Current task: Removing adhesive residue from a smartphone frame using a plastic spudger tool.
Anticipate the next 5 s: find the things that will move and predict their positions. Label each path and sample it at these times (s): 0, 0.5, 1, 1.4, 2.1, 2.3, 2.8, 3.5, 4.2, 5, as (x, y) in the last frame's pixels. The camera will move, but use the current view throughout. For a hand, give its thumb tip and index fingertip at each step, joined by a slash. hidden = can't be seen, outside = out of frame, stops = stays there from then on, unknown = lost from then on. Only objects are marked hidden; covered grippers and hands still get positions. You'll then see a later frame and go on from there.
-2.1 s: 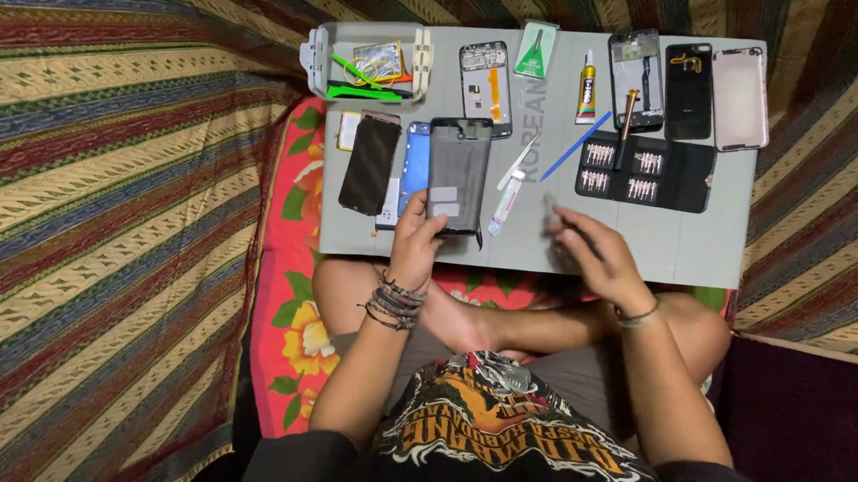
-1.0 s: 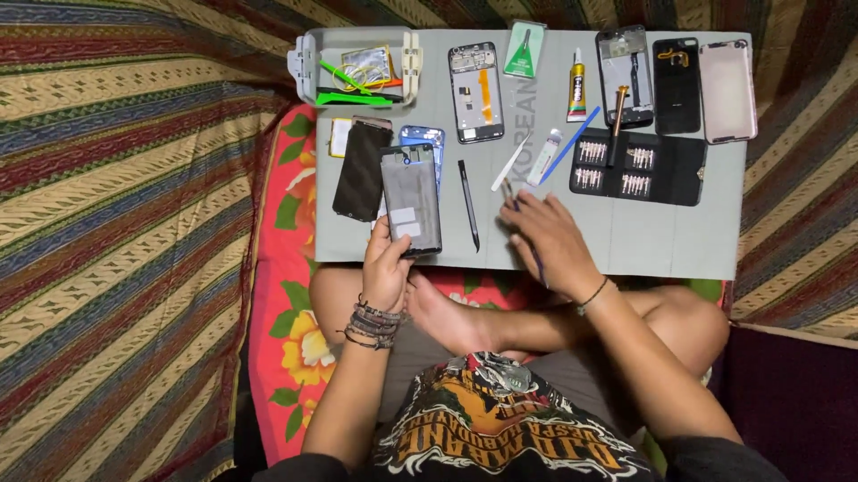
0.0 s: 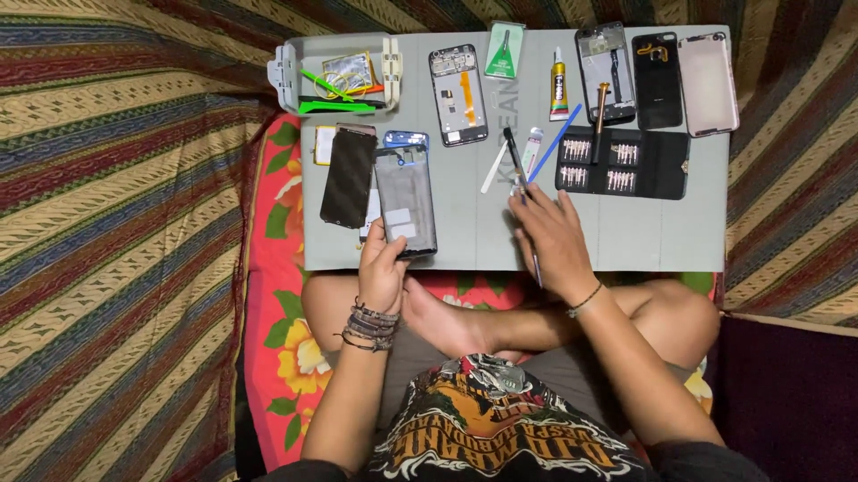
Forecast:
gray phone frame with white stickers: (405, 202) (422, 206) (392, 196) (353, 203) (374, 209) (384, 209) (433, 200) (415, 173) (496, 184) (382, 181)
thin blue-handled brush: (528, 238) (527, 208) (532, 233) (494, 218) (479, 231) (487, 239) (549, 256) (609, 237) (580, 248) (463, 190)
left hand: (400, 237)/(397, 219) (415, 242)/(413, 223) (390, 230)/(383, 209) (358, 240)/(350, 223) (374, 245)/(369, 225) (385, 243)/(380, 223) (421, 235)/(419, 211) (412, 215)/(409, 194) (481, 219)/(484, 196) (374, 216)/(377, 201)
right hand: (519, 228)/(510, 199) (517, 198)/(508, 185) (506, 238)/(496, 239) (478, 225)/(468, 220) (470, 232)/(457, 224) (465, 242)/(452, 236) (529, 257)/(521, 255) (596, 234)/(588, 213) (561, 244)/(546, 256) (468, 213)/(451, 185)

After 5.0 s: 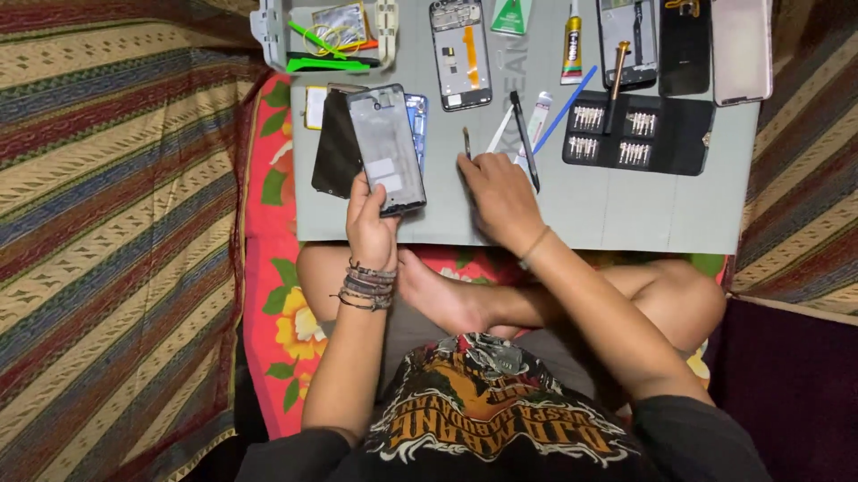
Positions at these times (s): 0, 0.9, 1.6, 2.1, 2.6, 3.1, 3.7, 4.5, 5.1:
gray phone frame with white stickers: (386, 150) (410, 161) (479, 202) (452, 191) (440, 204) (450, 212) (453, 214) (447, 212) (456, 213)
thin blue-handled brush: (471, 161) hidden (543, 173) (527, 185) (562, 174) (562, 195) (575, 211) (556, 208) (570, 218)
left hand: (377, 186)/(380, 170) (387, 198)/(393, 179) (411, 199)/(445, 187) (448, 223)/(438, 173) (399, 200)/(449, 186) (407, 206)/(462, 198) (411, 204)/(466, 206) (408, 198)/(453, 199) (420, 199)/(464, 204)
right hand: (475, 186)/(458, 156) (447, 164)/(453, 174) (538, 160)/(539, 172) (500, 213)/(497, 233) (552, 177)/(538, 197) (510, 194)/(505, 208) (510, 185)/(510, 177) (513, 181)/(500, 180) (511, 196)/(504, 196)

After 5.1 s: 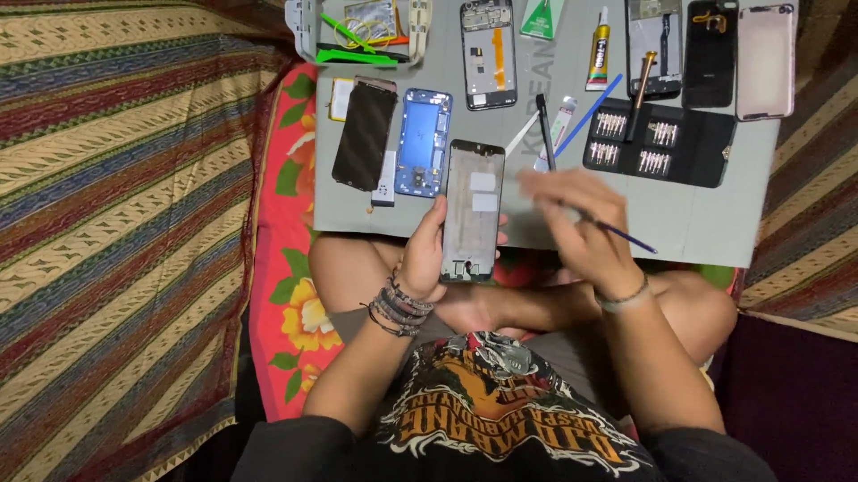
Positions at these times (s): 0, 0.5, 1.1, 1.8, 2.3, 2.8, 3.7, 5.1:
gray phone frame with white stickers: (473, 210) (476, 216) (478, 215) (484, 228) (487, 238) (484, 242) (498, 233) (490, 213)
thin blue-handled brush: (593, 221) (581, 194) (593, 195) (571, 210) (603, 197) (569, 224) (599, 215) (592, 206)
left hand: (438, 194)/(481, 201) (439, 192)/(485, 205) (445, 190)/(485, 209) (451, 193)/(502, 221) (452, 198)/(506, 229) (457, 203)/(507, 231) (471, 209)/(502, 209) (453, 199)/(497, 200)
right hand: (533, 195)/(526, 194) (551, 167)/(538, 164) (555, 167)/(539, 167) (524, 182)/(509, 184) (560, 164)/(547, 167) (526, 198)/(514, 197) (557, 176)/(546, 172) (559, 167)/(544, 172)

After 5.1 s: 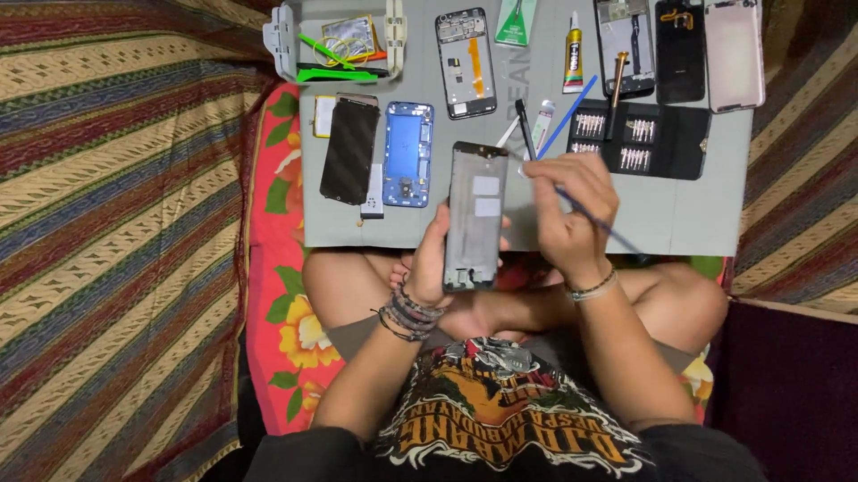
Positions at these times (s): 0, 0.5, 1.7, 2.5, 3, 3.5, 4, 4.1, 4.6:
gray phone frame with white stickers: (476, 216) (470, 214) (475, 219) (477, 222) (434, 213) (459, 236) (475, 264) stops
thin blue-handled brush: (572, 202) (590, 217) (604, 234) (623, 233) (536, 144) (587, 189) (696, 287) (651, 296) (615, 300)
black plastic spudger: (526, 134) (526, 134) (526, 134) (526, 134) (527, 140) (619, 200) (643, 257) (604, 251) (589, 257)
left hand: (439, 203)/(483, 202) (428, 193)/(482, 194) (423, 194)/(501, 207) (424, 201)/(504, 212) (387, 197)/(456, 178) (406, 193)/(493, 197) (440, 221)/(518, 211) (443, 224)/(497, 174) (442, 227)/(495, 173)
right hand: (538, 167)/(524, 172) (537, 172)/(525, 175) (563, 190)/(549, 182) (592, 200)/(571, 187) (530, 178)/(551, 165) (572, 180)/(588, 183) (653, 252)/(582, 213) (590, 244)/(564, 211) (554, 233)/(544, 215)

